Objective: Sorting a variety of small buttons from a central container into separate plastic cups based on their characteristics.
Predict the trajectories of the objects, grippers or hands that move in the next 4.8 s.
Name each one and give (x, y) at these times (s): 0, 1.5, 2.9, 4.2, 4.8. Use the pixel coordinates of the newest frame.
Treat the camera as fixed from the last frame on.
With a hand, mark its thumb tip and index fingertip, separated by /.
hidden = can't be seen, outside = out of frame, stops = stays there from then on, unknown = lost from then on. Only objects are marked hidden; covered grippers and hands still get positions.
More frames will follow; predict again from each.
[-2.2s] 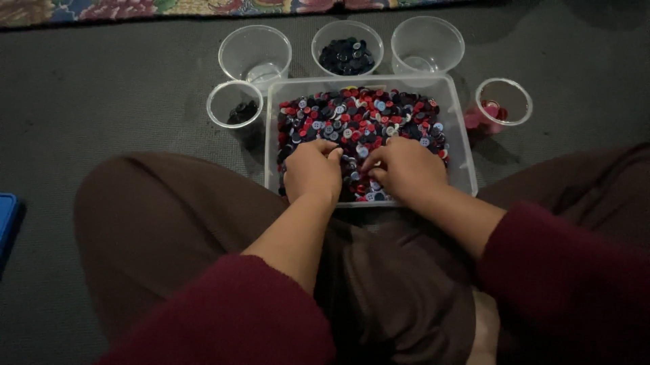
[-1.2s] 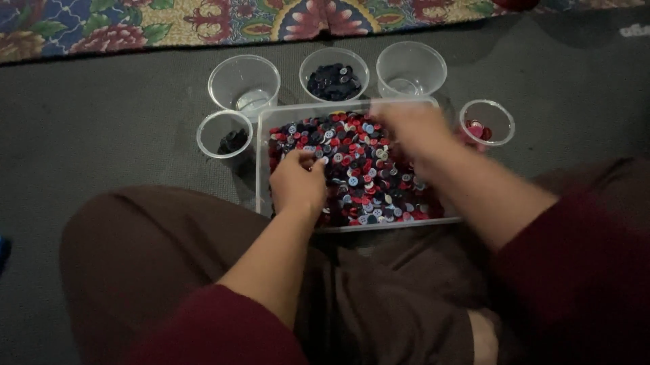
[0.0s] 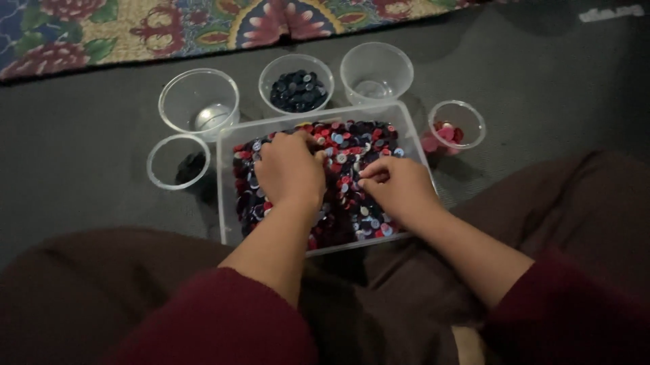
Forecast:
left hand: (322, 156)/(313, 152) (353, 178)/(347, 171) (307, 190)/(306, 190) (320, 104)/(307, 104) (323, 104)/(310, 113)
right hand: (364, 188)/(365, 182) (367, 195)/(368, 191) (347, 129)/(346, 129) (357, 189)/(356, 193) (358, 191)/(356, 195)

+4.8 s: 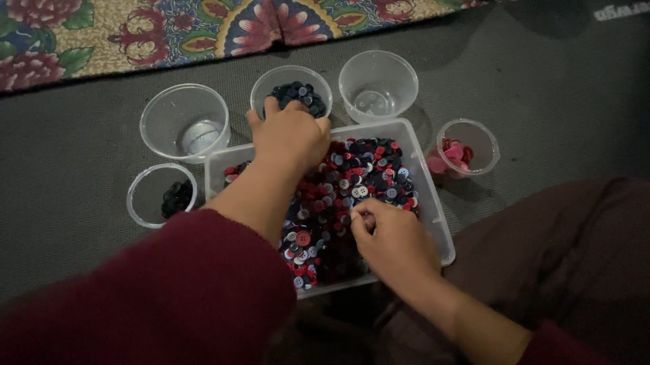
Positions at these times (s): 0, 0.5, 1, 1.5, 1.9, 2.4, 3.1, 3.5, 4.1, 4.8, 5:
dark navy button: hidden hidden hidden hidden hidden hidden (362, 189) (314, 133) hidden hidden hidden
dark navy button: hidden hidden hidden hidden hidden hidden (272, 174) (281, 175) (308, 190) hidden hidden
left hand: (320, 123)/(307, 128) (315, 156)/(314, 165) (325, 233)/(322, 210) (306, 218)/(301, 209) (287, 212)/(280, 204) (274, 200)/(269, 194) (275, 184)/(271, 178) (282, 182)/(278, 175) (309, 201)/(302, 196) (323, 229)/(308, 205) (318, 235)/(314, 221)
right hand: (358, 219)/(356, 221) (368, 213)/(365, 208) (339, 230)/(338, 207) (384, 224)/(378, 208) (347, 208)/(342, 197) (321, 186)/(318, 179) (360, 200)/(357, 194) (314, 143)/(318, 129) (359, 207)/(349, 197) (346, 228)/(347, 206) (349, 234)/(348, 218)

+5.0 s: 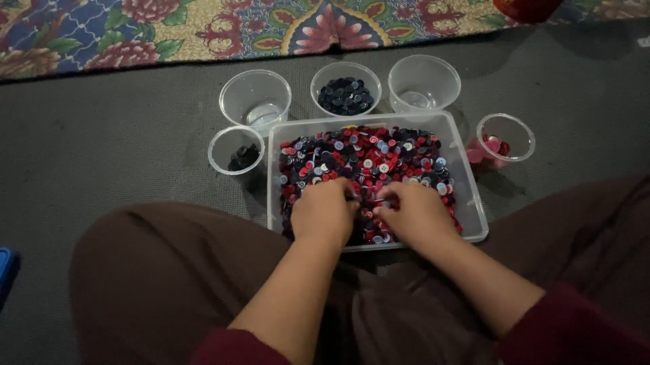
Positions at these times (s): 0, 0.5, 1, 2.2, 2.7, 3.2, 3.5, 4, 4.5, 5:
left hand: (354, 209)/(351, 198) (334, 178)/(331, 170) (331, 171)/(326, 171) (334, 173)/(334, 168) (345, 187)/(343, 183) (342, 150)/(343, 153) (350, 139)/(336, 138) (346, 185)/(350, 180) (362, 223)/(311, 207) (346, 172)/(322, 156)
right hand: (381, 213)/(381, 200) (403, 194)/(399, 187) (390, 193)/(392, 183) (375, 162)/(377, 158) (370, 94)/(370, 93) (394, 172)/(395, 159) (390, 187)/(392, 172) (394, 208)/(386, 193) (402, 221)/(417, 209) (390, 159)/(394, 154)

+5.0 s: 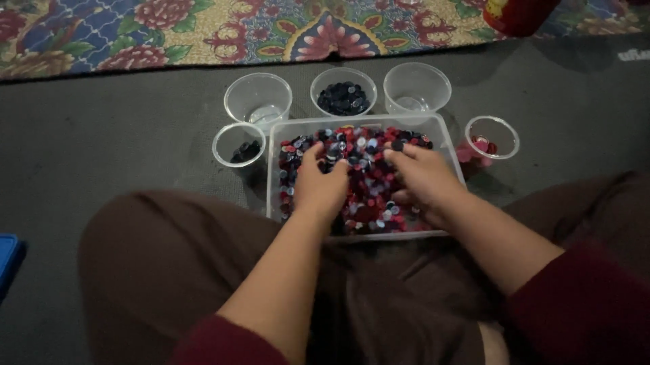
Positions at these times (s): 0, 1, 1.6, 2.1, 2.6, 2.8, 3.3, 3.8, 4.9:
dark navy button: hidden hidden hidden hidden (355, 187) (349, 177) (367, 179) (371, 149) hidden
left hand: (343, 162)/(320, 148) (342, 197)/(336, 187) (345, 193)/(339, 182) (350, 195)/(341, 186) (355, 199)/(352, 191) (348, 185)/(347, 182) (360, 184)/(363, 181) (328, 179)/(332, 192) (327, 156)/(318, 153)
right hand: (384, 149)/(388, 146) (380, 175)/(380, 163) (398, 167)/(399, 153) (379, 78)/(387, 68) (388, 201)/(386, 192) (390, 189)/(388, 180) (377, 189)/(371, 175) (362, 157)/(371, 160) (379, 184)/(375, 170)

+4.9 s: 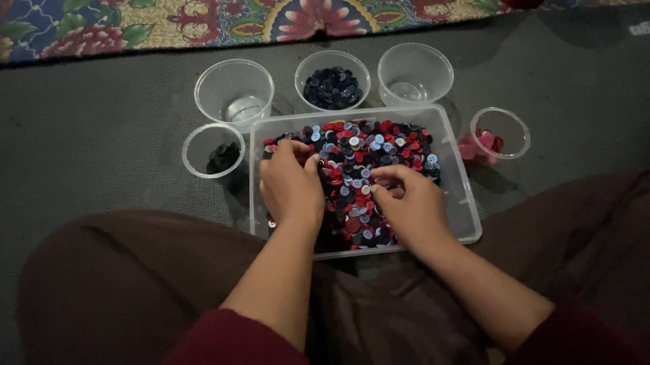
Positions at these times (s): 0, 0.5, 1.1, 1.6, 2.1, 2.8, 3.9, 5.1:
dark navy button: hidden hidden hidden hidden hidden (318, 160) (320, 155) (338, 163)
left hand: (318, 161)/(307, 158) (335, 82)/(316, 65) (325, 186)/(324, 183) (327, 182)/(316, 168) (324, 179)/(318, 171) (317, 167)/(313, 165) (322, 162)/(312, 164) (340, 171)/(333, 171)
right hand: (376, 191)/(371, 176) (378, 194)/(375, 179) (373, 206)/(368, 194) (390, 209)/(390, 190) (351, 183)/(350, 174) (358, 169)/(357, 171) (343, 171)/(341, 148) (373, 193)/(375, 173)

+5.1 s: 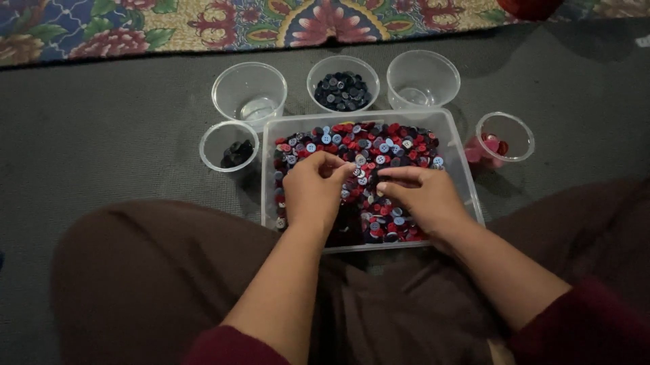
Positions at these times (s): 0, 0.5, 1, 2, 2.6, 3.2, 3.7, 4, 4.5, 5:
dark navy button: (380, 178) (366, 72) hidden hidden hidden hidden hidden hidden hidden hidden
dark navy button: (348, 162) (344, 172) (357, 177) hidden hidden hidden hidden hidden hidden hidden
dark navy button: hidden hidden hidden hidden hidden hidden hidden (389, 136) (392, 140) (376, 101)
left hand: (349, 170)/(343, 170) (336, 176)/(343, 170) (350, 176)/(342, 172) (332, 129)/(319, 118) (319, 171)/(307, 156) (335, 170)/(317, 153) (324, 197)/(311, 182) (336, 186)/(330, 174) (339, 182)/(335, 174) (351, 196)/(340, 184)
right hand: (381, 192)/(383, 173) (370, 93)/(377, 55) (366, 189)/(363, 176) (402, 194)/(398, 179) (373, 203)/(350, 195) (348, 215)/(329, 188) (403, 173)/(391, 164) (395, 142)/(393, 133) (391, 148)/(398, 144) (372, 109)/(378, 114)

